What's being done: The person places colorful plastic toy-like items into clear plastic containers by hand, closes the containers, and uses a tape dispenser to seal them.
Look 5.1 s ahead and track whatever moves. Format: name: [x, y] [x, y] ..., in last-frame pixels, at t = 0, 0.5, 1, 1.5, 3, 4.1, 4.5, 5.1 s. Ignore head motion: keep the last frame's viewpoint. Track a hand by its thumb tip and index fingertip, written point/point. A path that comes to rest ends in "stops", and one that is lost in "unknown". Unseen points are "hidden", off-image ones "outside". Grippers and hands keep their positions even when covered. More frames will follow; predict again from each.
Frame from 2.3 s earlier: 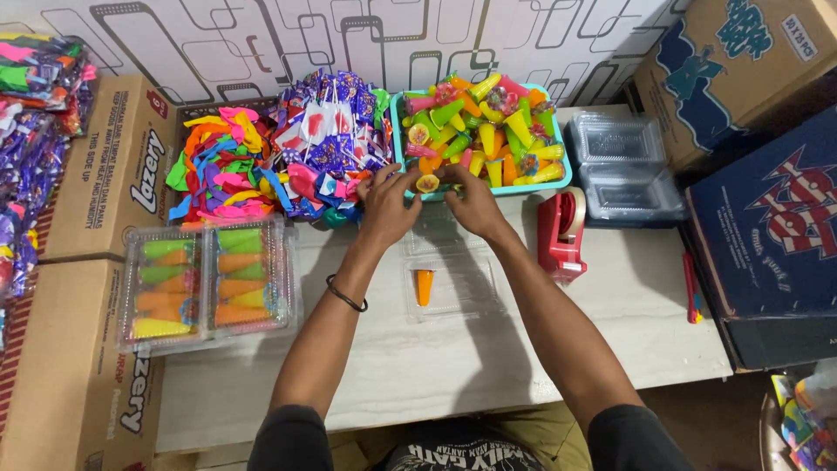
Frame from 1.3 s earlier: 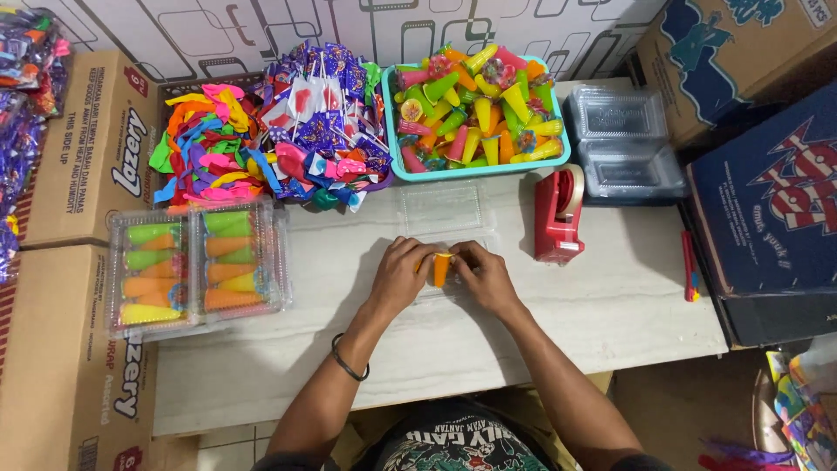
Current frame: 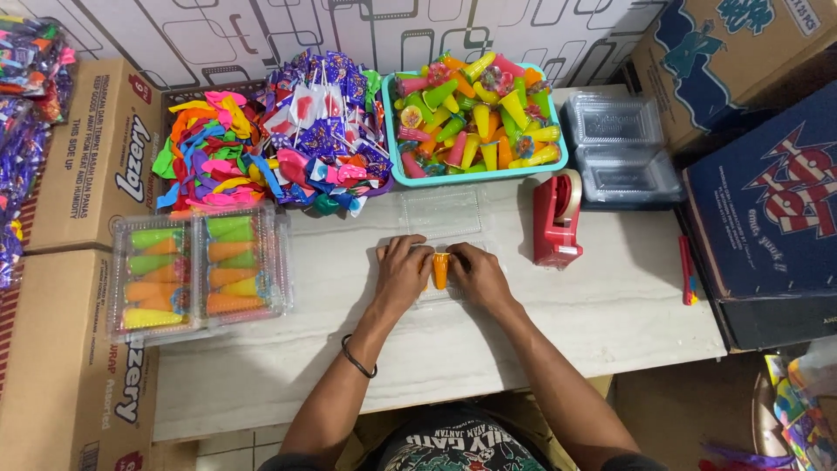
yellow jelly cone: hidden hidden hidden [482, 121] [469, 276] [457, 271] stops
left hand: [429, 256]/[432, 253] [429, 256]/[431, 253] [441, 219]/[447, 211] [472, 128]/[477, 111] [460, 261]/[466, 255] [449, 255]/[450, 255] [451, 258]/[453, 252] [484, 152]/[482, 140]
right hand: [453, 259]/[447, 253] [453, 258]/[446, 252] [490, 209]/[486, 202] [482, 140]/[488, 131] [474, 266]/[472, 251] [466, 267]/[464, 250] [467, 266]/[467, 246] [501, 152]/[497, 139]

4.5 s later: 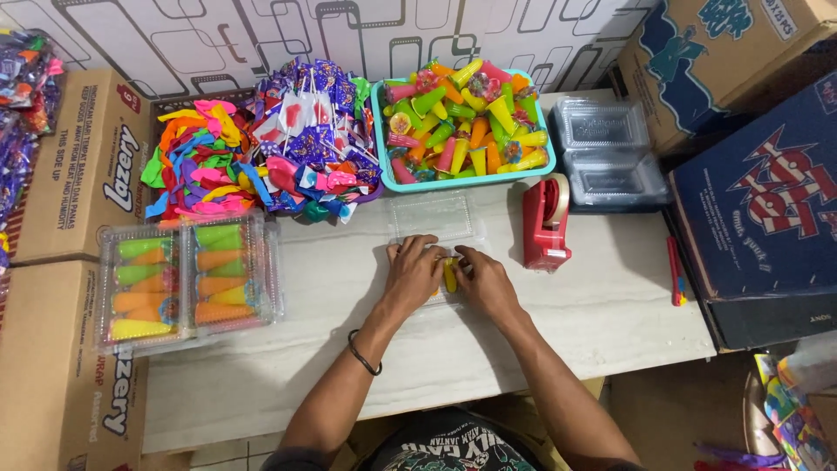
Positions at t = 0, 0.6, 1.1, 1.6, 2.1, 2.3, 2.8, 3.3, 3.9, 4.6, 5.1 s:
yellow jelly cone: hidden [481, 158] [480, 162] [475, 238] [471, 272] [469, 274] [467, 273] [468, 274] [469, 267] stops
left hand: [441, 262]/[444, 256] [473, 156]/[471, 144] [477, 154]/[471, 152] [464, 222]/[470, 217] [459, 254]/[465, 252] [460, 254]/[465, 253] [461, 256]/[462, 256] [455, 259]/[456, 256] [447, 259]/[449, 258] [439, 183]/[446, 177] [439, 171]/[438, 162]
right hand: [458, 269]/[457, 250] [489, 156]/[485, 143] [489, 155]/[484, 150] [480, 223]/[479, 216] [475, 254]/[473, 248] [476, 255]/[473, 249] [478, 260]/[473, 252] [477, 263]/[473, 247] [470, 276]/[472, 264] [472, 183]/[469, 174] [457, 160]/[452, 138]

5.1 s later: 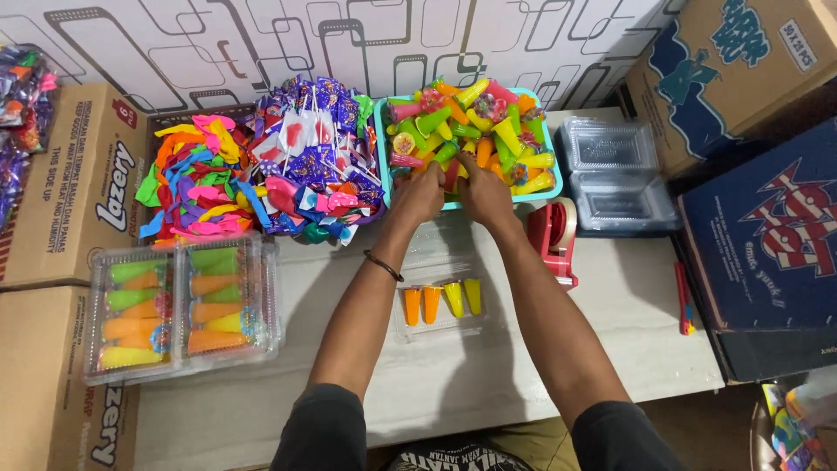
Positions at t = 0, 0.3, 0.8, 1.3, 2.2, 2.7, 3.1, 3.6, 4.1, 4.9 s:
pink jelly cone: [451, 174] [450, 178] [448, 182] [419, 306] [422, 308] [423, 299] [427, 297] [429, 302] stops
left hand: [442, 189]/[442, 180] [445, 189]/[442, 174] [443, 186]/[444, 171] [423, 314]/[413, 287] [416, 318]/[421, 307] [420, 317]/[422, 302] [426, 314]/[425, 304] [427, 305]/[418, 299] [449, 181]/[450, 181] [445, 181]/[453, 162]
right hand: [461, 179]/[456, 156] [463, 179]/[459, 165] [456, 194]/[449, 165] [430, 329]/[426, 296] [426, 327]/[427, 308] [434, 316]/[428, 304] [441, 313]/[437, 302] [442, 321]/[438, 308] [475, 175]/[469, 158] [472, 180]/[468, 158]

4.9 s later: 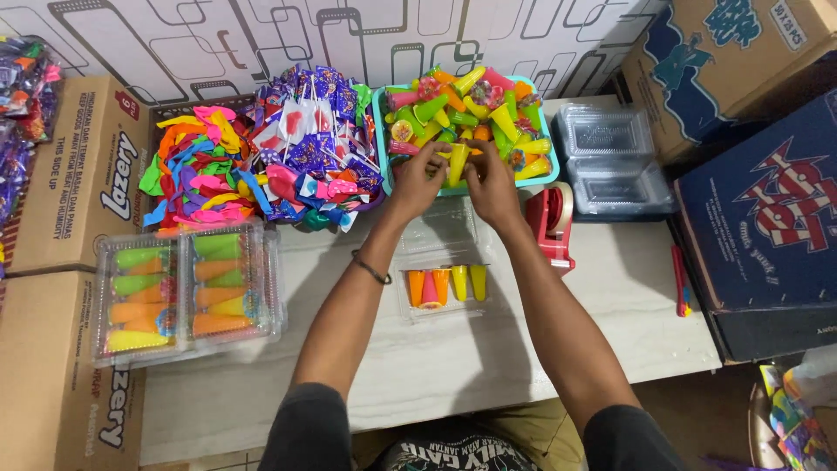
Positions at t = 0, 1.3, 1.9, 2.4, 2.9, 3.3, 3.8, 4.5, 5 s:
yellow jelly cone: [456, 164] [458, 284] stops
left hand: [443, 166]/[450, 148] [448, 297]/[448, 294] [449, 320]/[442, 293] [450, 318]/[442, 290] [450, 318]/[443, 289] [433, 305]/[443, 291] [430, 303]/[443, 293] [486, 167]/[489, 146] [489, 133]/[501, 107]
right hand: [470, 165]/[466, 143] [457, 297]/[463, 281] [456, 317]/[457, 291] [459, 305]/[457, 287] [461, 297]/[456, 284] [461, 299]/[457, 287] [463, 300]/[456, 287] [522, 156]/[527, 140] [516, 144]/[522, 132]

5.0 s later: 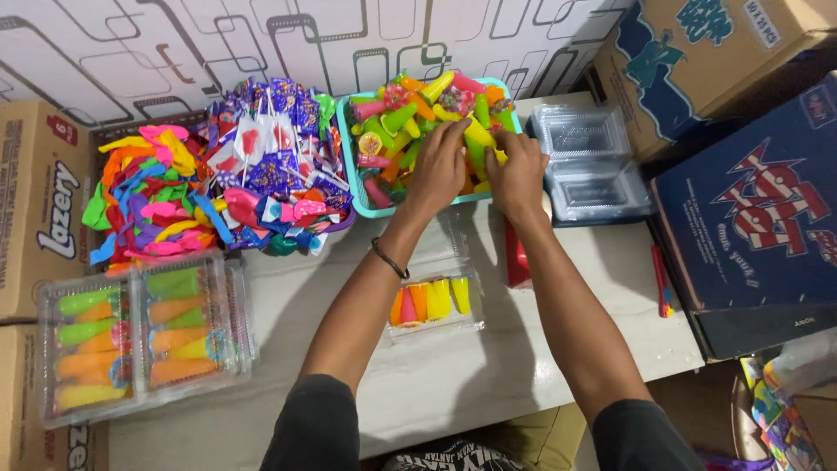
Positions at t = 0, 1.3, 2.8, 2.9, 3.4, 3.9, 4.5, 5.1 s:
yellow jelly cone: [498, 156] [454, 306] [451, 302] [451, 301] [452, 301] [455, 312] [455, 312] [449, 296]
left hand: [460, 144]/[470, 117] [434, 313]/[429, 294] [436, 319]/[426, 292] [436, 320]/[426, 291] [432, 321]/[425, 289] [366, 271]/[352, 246] [371, 283]/[374, 270] [362, 274]/[370, 275]
right hand: [489, 152]/[495, 140] [457, 322]/[450, 299] [456, 317]/[452, 295] [459, 316]/[455, 296] [459, 314]/[460, 298] [473, 272]/[475, 253] [476, 274]/[469, 254] [487, 256]/[467, 256]

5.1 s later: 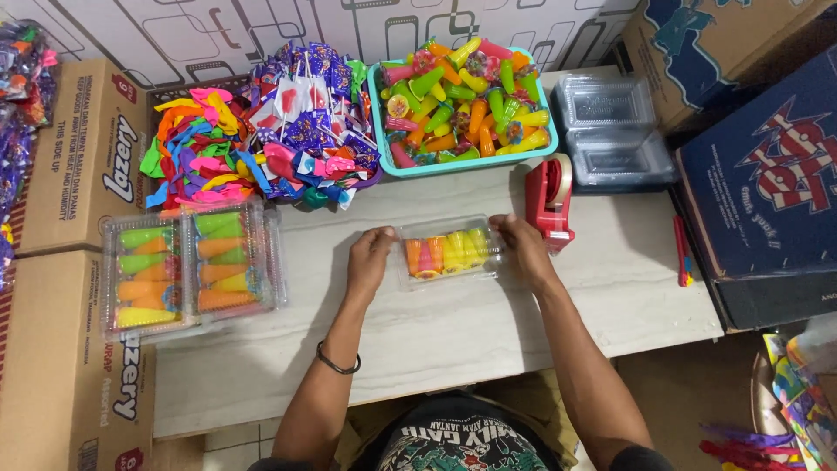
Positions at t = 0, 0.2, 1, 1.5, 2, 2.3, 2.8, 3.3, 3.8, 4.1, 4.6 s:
clear plastic clamshell container: [447, 251] [447, 250] [440, 202] stops
orange jelly cone: [413, 256] [414, 255] [408, 204] stops
orange jelly cone: [435, 253] [436, 252] [430, 202] stops
yellow jelly cone: [456, 247] [457, 245] [450, 198] stops
yellow jelly cone: [479, 243] [478, 242] [470, 195] stops
pink jelly cone: [425, 259] [425, 258] [419, 208] stops
yellow jelly cone: [449, 255] [449, 255] [443, 206] stops
yellow jelly cone: [469, 251] [470, 249] [463, 203] stops
left hand: [388, 231]/[395, 233] [409, 257]/[402, 247] [404, 228]/[397, 205] [411, 230]/[393, 200] [413, 249]/[383, 226] [454, 279]/[452, 270] [541, 242]/[547, 226] stops
right hand: [507, 216]/[488, 217] [486, 256]/[487, 227] [483, 218]/[486, 194] [485, 216]/[500, 189] [485, 236]/[512, 207] [534, 267]/[531, 258] [565, 222]/[564, 226] [558, 223]/[557, 233] [557, 221]/[553, 231] [563, 231]/[561, 241] [560, 241]/[560, 251]

